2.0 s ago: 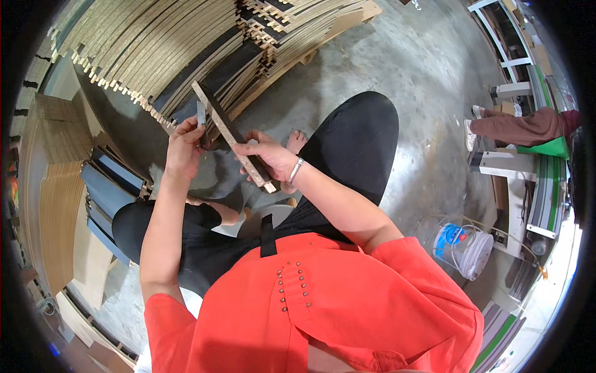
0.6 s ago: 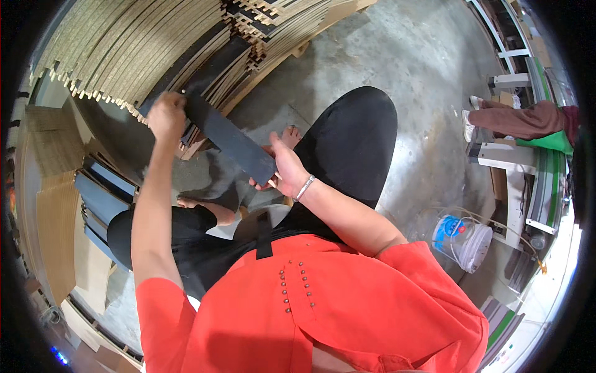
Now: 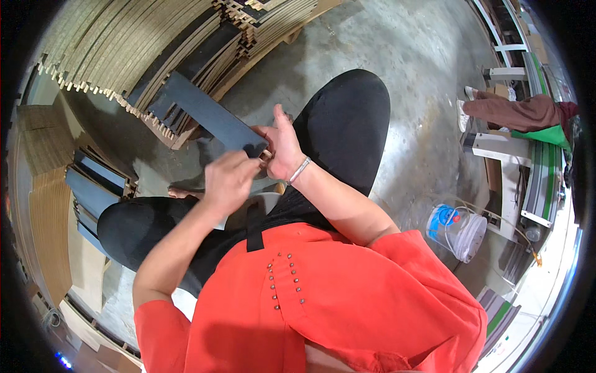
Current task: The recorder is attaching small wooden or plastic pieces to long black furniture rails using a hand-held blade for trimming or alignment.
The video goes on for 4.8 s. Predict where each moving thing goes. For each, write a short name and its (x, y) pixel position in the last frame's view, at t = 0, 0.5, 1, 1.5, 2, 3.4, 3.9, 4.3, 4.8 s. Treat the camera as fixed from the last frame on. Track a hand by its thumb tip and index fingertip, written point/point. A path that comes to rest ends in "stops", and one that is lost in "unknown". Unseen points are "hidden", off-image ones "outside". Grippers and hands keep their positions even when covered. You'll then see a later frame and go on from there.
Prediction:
small metal blade: (263, 160) (201, 117) (219, 114) hidden hidden (102, 222) (122, 191) (141, 168) (152, 159)
black rail with dowels: (216, 116) (218, 123) (222, 127) (221, 130) (225, 122) (83, 196) stops
black rail with dowels: (205, 52) (205, 52) (205, 52) (205, 52) (205, 52) (205, 52) (205, 52) (202, 67) (211, 70)
left hand: (239, 156)/(237, 157) (199, 125)/(202, 119) (201, 115)/(202, 111) (173, 103)/(176, 97) (231, 147)/(235, 139) (111, 234)/(108, 231) (132, 204)/(126, 197) (147, 186)/(142, 180) (156, 173)/(151, 168)
right hand: (279, 105)/(239, 131) (250, 147)/(245, 144) (256, 151)/(252, 147) (266, 130)/(250, 148) (282, 115)/(252, 141) (108, 204)/(114, 205) (176, 86)/(193, 87) (186, 90)/(195, 89) (188, 91)/(206, 90)

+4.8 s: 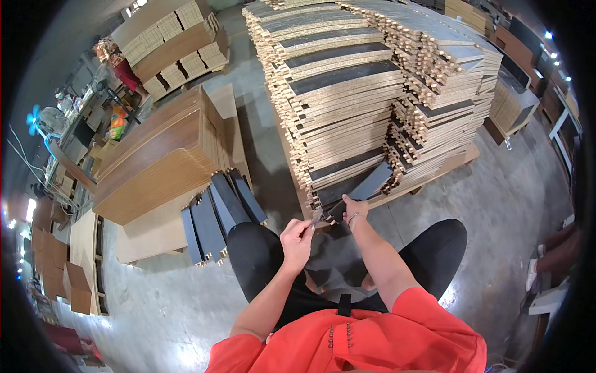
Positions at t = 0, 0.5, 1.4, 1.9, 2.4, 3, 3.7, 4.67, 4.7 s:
small metal blade: (317, 217) (321, 215) (373, 244) hidden hidden hidden (357, 213) hidden hidden
black rail with dowels: (363, 190) (362, 191) (364, 217) (365, 219) (365, 219) (368, 216) (362, 220) (366, 226) (366, 226)
left hand: (312, 227)/(312, 222) (315, 226)/(314, 221) (360, 239)/(362, 236) (349, 210)/(350, 209) (335, 188)/(335, 190) (371, 237)/(369, 238) (349, 220)/(349, 217) (349, 198)/(349, 198) (353, 208)/(353, 209)
right hand: (343, 196)/(353, 202) (346, 199)/(352, 201) (387, 222)/(365, 229) (394, 224)/(368, 233) (395, 225)/(370, 233) (404, 220)/(374, 224) (373, 231)/(359, 239) (380, 234)/(361, 242) (383, 233)/(362, 241)

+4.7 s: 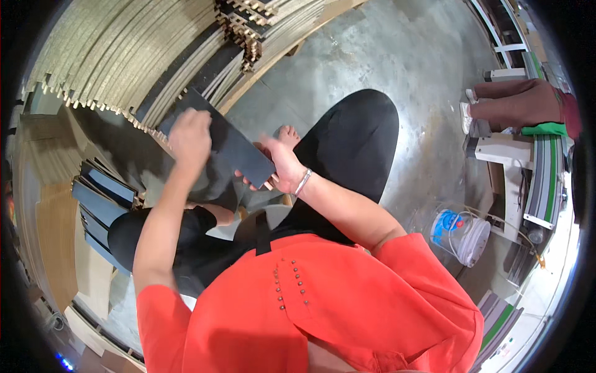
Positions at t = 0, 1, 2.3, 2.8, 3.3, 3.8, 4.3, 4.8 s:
small metal blade: hidden (237, 158) (99, 227) (99, 220) (113, 198) (116, 194) (123, 182) (173, 162)
black rail with dowels: (230, 142) (225, 129) (93, 215) (99, 226) stops
black rail with dowels: hidden (215, 76) (215, 76) (215, 76) (215, 76) (201, 84) (210, 88) (217, 138)
left hand: (206, 123)/(207, 123) (231, 171)/(228, 167) (109, 238)/(111, 236) (109, 225)/(108, 223) (121, 208)/(121, 205) (124, 203)/(123, 199) (130, 191)/(129, 189) (174, 177)/(171, 175)
right hand: (261, 133)/(239, 156) (255, 136)/(247, 150) (102, 208)/(112, 204) (129, 187)/(134, 189) (185, 92)/(204, 93) (193, 98)/(210, 96) (201, 101)/(211, 96) (233, 127)/(215, 146)

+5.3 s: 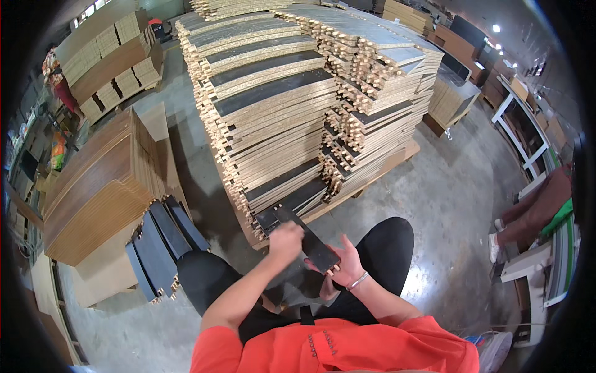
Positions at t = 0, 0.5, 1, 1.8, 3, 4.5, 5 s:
black rail with dowels: (307, 239) (310, 234) (314, 239) (320, 239) (321, 233) (310, 234) (313, 234)
left hand: (305, 239)/(304, 239) (322, 253)/(321, 252) (309, 240)/(310, 239) (294, 227)/(293, 229) (314, 247)/(315, 248) (307, 243)/(306, 241) (308, 246)/(307, 247)
right hand: (345, 234)/(317, 245) (352, 236)/(325, 246) (349, 240)/(324, 250) (345, 241)/(321, 249) (354, 234)/(322, 244) (327, 248)/(318, 257) (325, 249)/(313, 257)

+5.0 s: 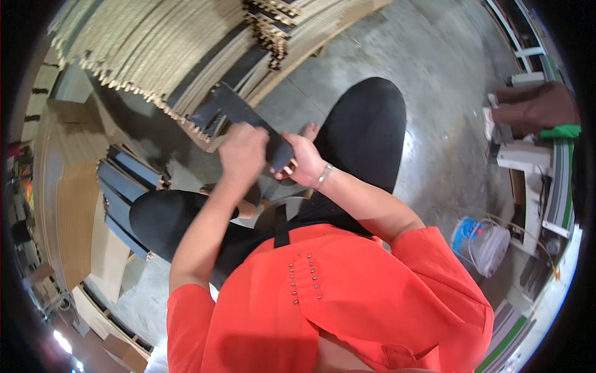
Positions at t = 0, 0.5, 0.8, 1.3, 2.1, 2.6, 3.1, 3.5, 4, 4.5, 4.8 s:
small metal blade: hidden hidden hidden hidden (267, 121) (282, 147) (206, 103) (115, 152) (97, 158) (108, 145) (128, 141)
black rail with dowels: (252, 124) (264, 122) (265, 119) (266, 117) (270, 121) (249, 138) (174, 187) (83, 219) (85, 222) hidden hidden
black rail with dowels: (237, 73) (237, 73) (237, 73) (237, 73) (237, 73) (237, 73) (237, 73) (237, 73) (237, 73) (235, 81) (233, 89)
left hand: (259, 137)/(258, 139) (230, 107)/(231, 107) (236, 102)/(236, 101) (266, 134)/(265, 133) (260, 136)/(262, 135) (263, 151)/(263, 149) (200, 125)/(194, 122) (127, 166)/(116, 167) (109, 177)/(104, 179) (119, 156)/(115, 152) (136, 148)/(134, 144)
right hand: (284, 133)/(271, 147) (286, 134)/(270, 148) (288, 134)/(272, 147) (304, 115)/(283, 133) (303, 110)/(278, 132) (291, 128)/(277, 148) (243, 149)/(239, 157) (134, 193)/(133, 177) (180, 152)/(188, 146) (211, 97)/(235, 95) (223, 103)/(242, 98)

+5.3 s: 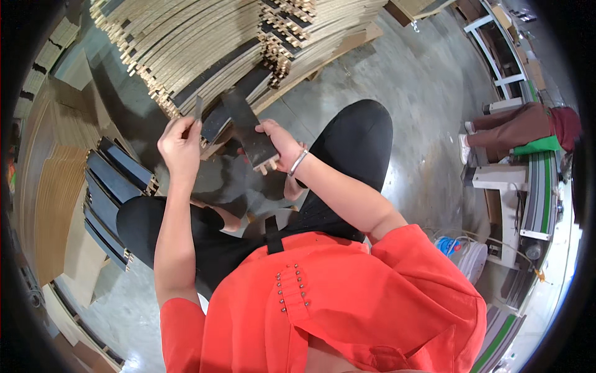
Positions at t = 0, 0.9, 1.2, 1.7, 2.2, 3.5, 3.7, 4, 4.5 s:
small metal blade: (197, 109) (204, 106) (205, 106) (205, 106) (245, 121) hidden hidden (248, 158) (133, 169)
black rail with dowels: (250, 129) (249, 138) (253, 141) (249, 139) (248, 142) (250, 143) (254, 136) (246, 142) (118, 160)
left hand: (197, 123)/(194, 121) (207, 117)/(206, 118) (223, 122)/(224, 122) (204, 113)/(203, 115) (241, 134)/(240, 130) (212, 116)/(212, 118) (270, 158)/(270, 157) (243, 172)/(241, 169) (142, 176)/(142, 177)
right hand: (259, 124)/(253, 125) (277, 148)/(268, 150) (281, 149)/(273, 152) (281, 153)/(278, 145) (274, 148)/(267, 162) (279, 150)/(265, 159) (286, 146)/(275, 154) (276, 145)/(274, 157) (142, 169)/(145, 156)

